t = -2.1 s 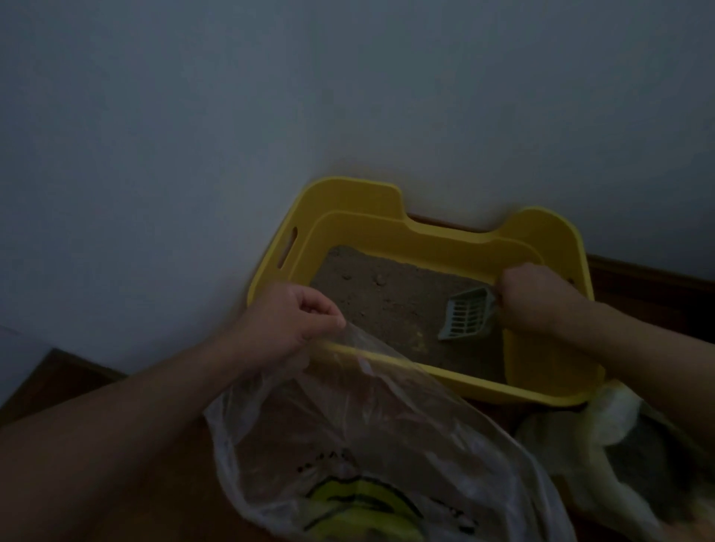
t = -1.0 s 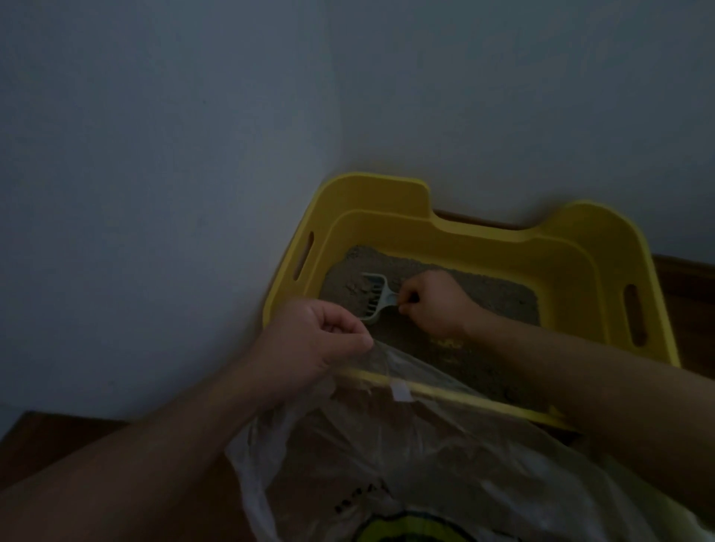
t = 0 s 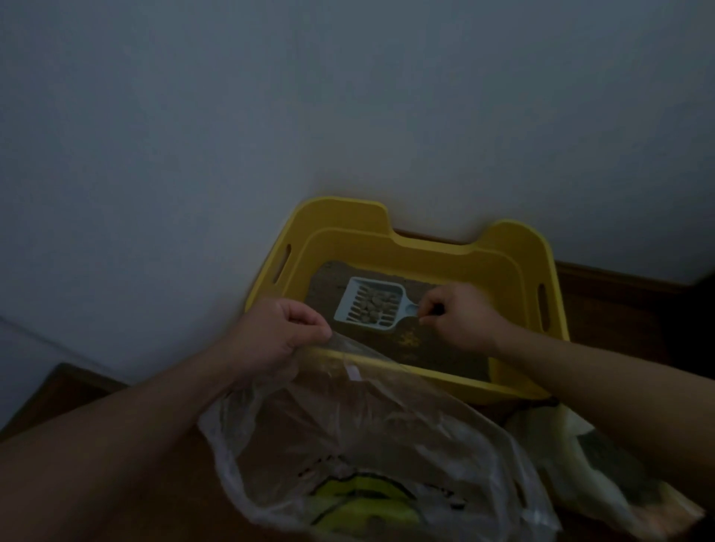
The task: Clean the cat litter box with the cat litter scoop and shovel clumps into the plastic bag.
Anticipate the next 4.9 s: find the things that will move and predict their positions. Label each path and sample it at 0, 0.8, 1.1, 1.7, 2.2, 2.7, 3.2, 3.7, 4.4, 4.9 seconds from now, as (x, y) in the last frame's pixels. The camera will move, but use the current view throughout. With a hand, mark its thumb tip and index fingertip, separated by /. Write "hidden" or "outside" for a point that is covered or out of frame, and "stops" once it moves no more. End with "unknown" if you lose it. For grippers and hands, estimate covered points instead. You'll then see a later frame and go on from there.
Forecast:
light blue slotted litter scoop: (378, 305) (389, 321) (389, 400) (360, 444) (371, 401) (441, 297) (456, 302) (377, 292) (345, 289) (354, 281)
translucent plastic bag with yellow smiley face: (371, 449) (365, 460) (368, 473) (372, 499) (366, 476) (367, 459) (361, 439) (354, 420) (355, 418) (362, 433)
right hand: (421, 318)/(418, 321) (453, 330)/(448, 319) (463, 388)/(443, 361) (433, 423)/(404, 421) (449, 389)/(431, 398) (494, 310)/(483, 305) (479, 294)/(488, 298) (400, 290)/(403, 289) (376, 291)/(366, 284) (395, 290)/(384, 276)

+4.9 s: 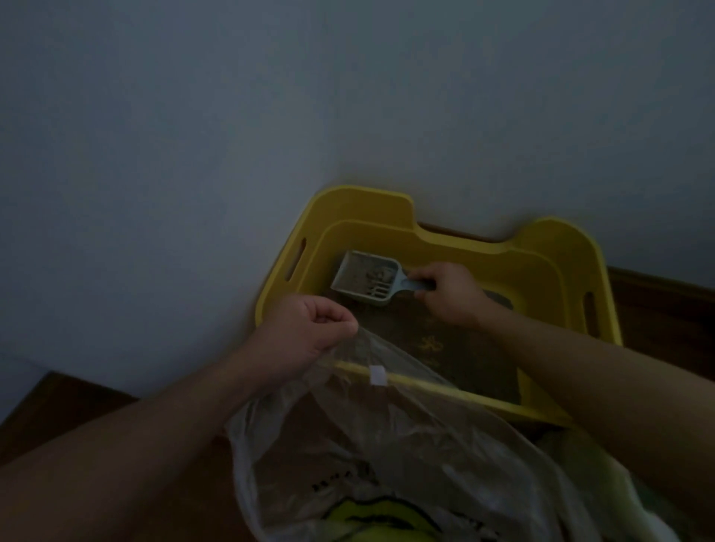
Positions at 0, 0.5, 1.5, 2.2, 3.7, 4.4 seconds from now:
light blue slotted litter scoop: (374, 279) (416, 290) (392, 489) (382, 464) (349, 286) (357, 299)
translucent plastic bag with yellow smiley face: (385, 458) (386, 480) (396, 535) (393, 539) (385, 467) (386, 510)
left hand: (356, 327)/(358, 329) (352, 331)/(352, 333) (358, 342)/(357, 353) (352, 345)/(354, 354) (335, 334)/(337, 333) (334, 343)/(334, 350)
right hand: (419, 291)/(407, 275) (470, 304)/(455, 287) (477, 457)/(445, 448) (470, 445)/(437, 453) (348, 338)/(351, 309) (398, 408)/(390, 381)

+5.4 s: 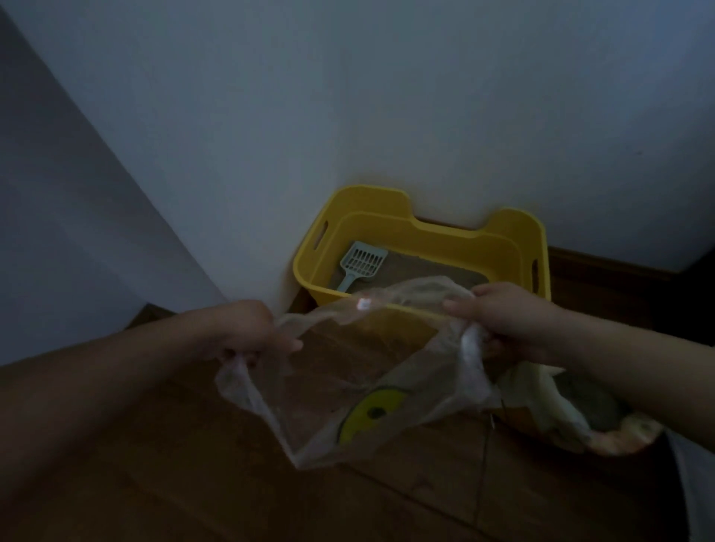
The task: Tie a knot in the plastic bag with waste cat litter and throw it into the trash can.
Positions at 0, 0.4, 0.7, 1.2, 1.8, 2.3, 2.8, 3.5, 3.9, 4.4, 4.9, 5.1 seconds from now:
translucent plastic bag with yellow smiley face: (363, 374) (354, 357) (365, 323) (388, 321) (424, 351) (401, 336) (414, 342) (414, 331) (412, 321) (416, 324) (415, 331) (412, 329)
left hand: (299, 346)/(271, 355) (436, 309)/(402, 272) (393, 245)/(370, 242) (338, 243)/(363, 220) (414, 231)/(390, 226) (415, 285)/(389, 264) (403, 243)/(366, 247) (399, 233)/(389, 241) (370, 240)/(375, 240) (313, 259)/(304, 273) (318, 254)/(316, 258) (355, 242)/(345, 230)
right hand: (443, 306)/(449, 321) (399, 270)/(378, 268) (378, 219)/(391, 223) (408, 216)/(396, 244) (370, 269)/(370, 261) (396, 226)/(402, 245) (390, 236)/(390, 253) (384, 261)/(398, 244) (413, 225)/(418, 240) (492, 229)/(499, 244) (484, 227)/(482, 234) (457, 228)/(459, 226)

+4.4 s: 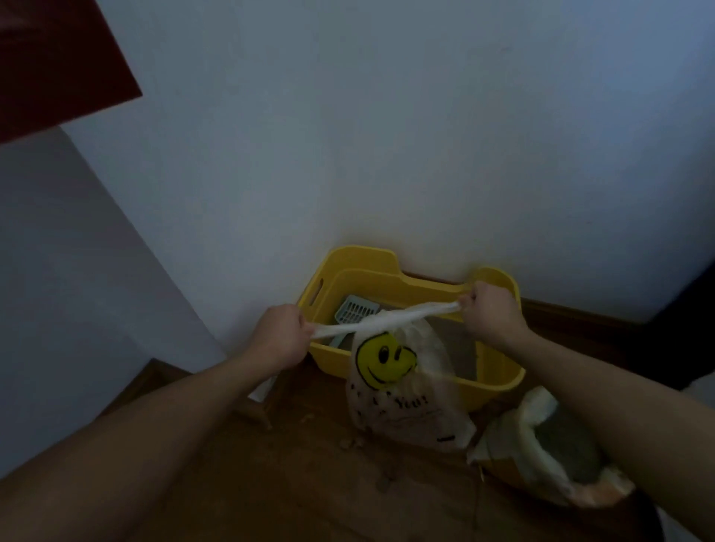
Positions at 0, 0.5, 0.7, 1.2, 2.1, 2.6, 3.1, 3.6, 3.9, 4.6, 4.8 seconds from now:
translucent plastic bag with yellow smiley face: (402, 380) (401, 387) (397, 386) (419, 391) (433, 361) (509, 195) hidden hidden hidden hidden hidden
left hand: (309, 319)/(300, 333) (313, 315)/(312, 319) (346, 306)/(337, 297) (392, 315)/(394, 297) (413, 377)/(401, 310) (510, 230)/(456, 205) unknown
right hand: (467, 291)/(473, 305) (459, 291)/(457, 297) (434, 294)/(435, 292) (414, 290)/(428, 305) (403, 267)/(427, 273) outside unknown

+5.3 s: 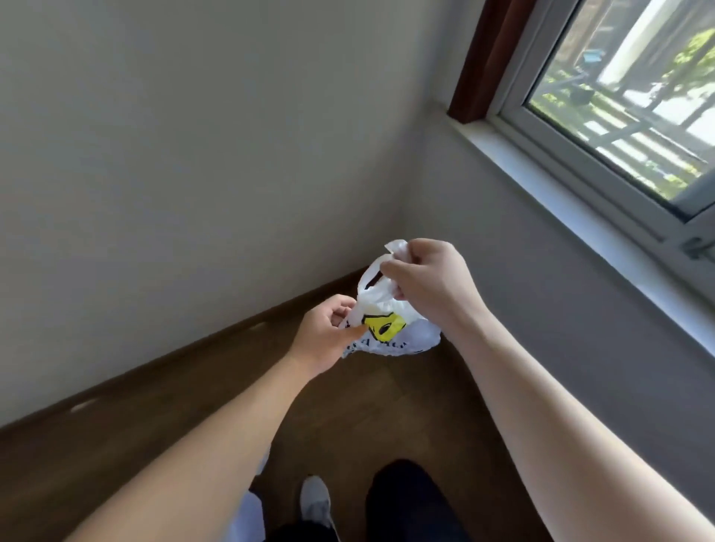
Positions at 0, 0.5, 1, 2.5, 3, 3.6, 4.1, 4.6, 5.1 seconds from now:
translucent plastic bag with yellow smiley face: (391, 321) (388, 234) (382, 256) (379, 292) (379, 292) hidden hidden hidden hidden
left hand: (372, 326)/(367, 309) (374, 253)/(374, 247) (376, 266)/(378, 262) (400, 193)/(403, 182) (445, 226)/(458, 213) outside outside unknown
right hand: (393, 265)/(419, 274) (397, 202)/(412, 203) (386, 238)/(389, 241) (423, 207)/(439, 206) (495, 270)/(529, 274) outside unknown

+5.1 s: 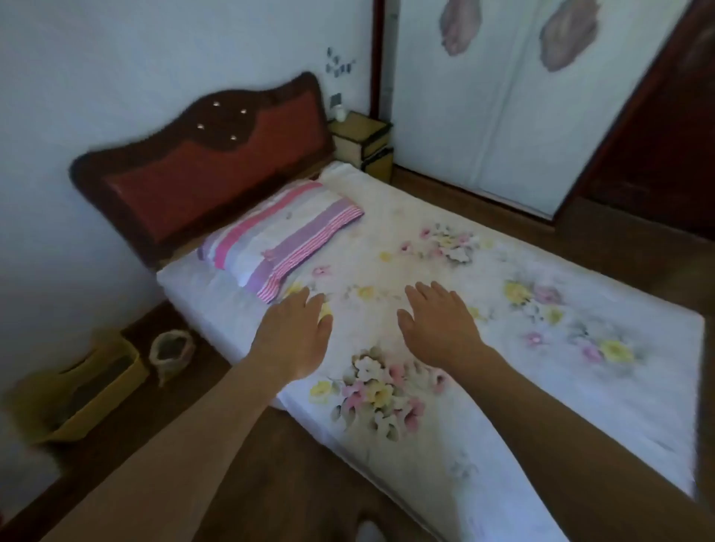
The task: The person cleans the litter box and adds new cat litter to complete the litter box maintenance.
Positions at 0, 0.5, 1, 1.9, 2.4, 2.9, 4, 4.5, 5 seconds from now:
left hand: (327, 313)/(320, 291) (494, 354)/(491, 323) (686, 467)/(646, 416) outside outside outside/(702, 148) (567, 90)/(549, 95) (480, 74)/(468, 79) (416, 66)/(405, 69)
right hand: (401, 307)/(408, 282) (599, 401)/(617, 378) outside outside outside outside (574, 82)/(560, 82) (486, 70)/(476, 70) (421, 61)/(416, 65)

